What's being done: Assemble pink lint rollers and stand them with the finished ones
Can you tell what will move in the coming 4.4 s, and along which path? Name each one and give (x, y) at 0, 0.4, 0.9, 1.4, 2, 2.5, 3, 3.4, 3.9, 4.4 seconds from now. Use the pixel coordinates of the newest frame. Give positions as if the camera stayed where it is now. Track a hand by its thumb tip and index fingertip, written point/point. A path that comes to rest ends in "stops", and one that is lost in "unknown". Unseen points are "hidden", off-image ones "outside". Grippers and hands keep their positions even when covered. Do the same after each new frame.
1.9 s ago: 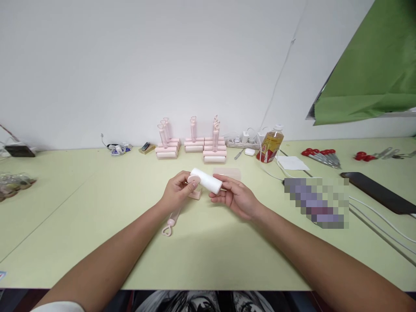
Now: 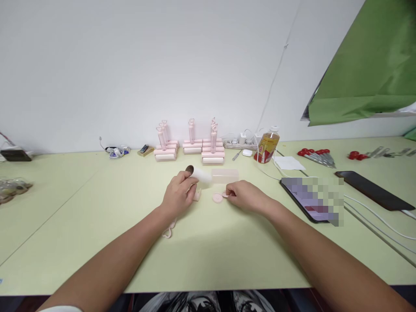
white lint roll: (199, 175) (215, 187) (248, 166) (242, 168) stops
pink lint roller frame with heart handle: (171, 226) (180, 191) (182, 192) (180, 192) (182, 211) (196, 203) (197, 201) (195, 198) (197, 198) (195, 201)
left hand: (194, 185)/(198, 181) (207, 200)/(215, 196) (212, 212)/(215, 215) (206, 205)/(212, 204) (191, 197)/(186, 200) (203, 194)/(207, 190) (201, 200)/(209, 188) (199, 195)/(204, 185) (203, 195)/(207, 185) (199, 199)/(205, 186)
right hand: (231, 196)/(230, 200) (217, 196)/(211, 179) (243, 172)/(246, 164) (232, 183)/(227, 185) (215, 195)/(210, 192) (213, 214)/(207, 208) (213, 211)/(214, 212) (214, 205)/(214, 207) stops

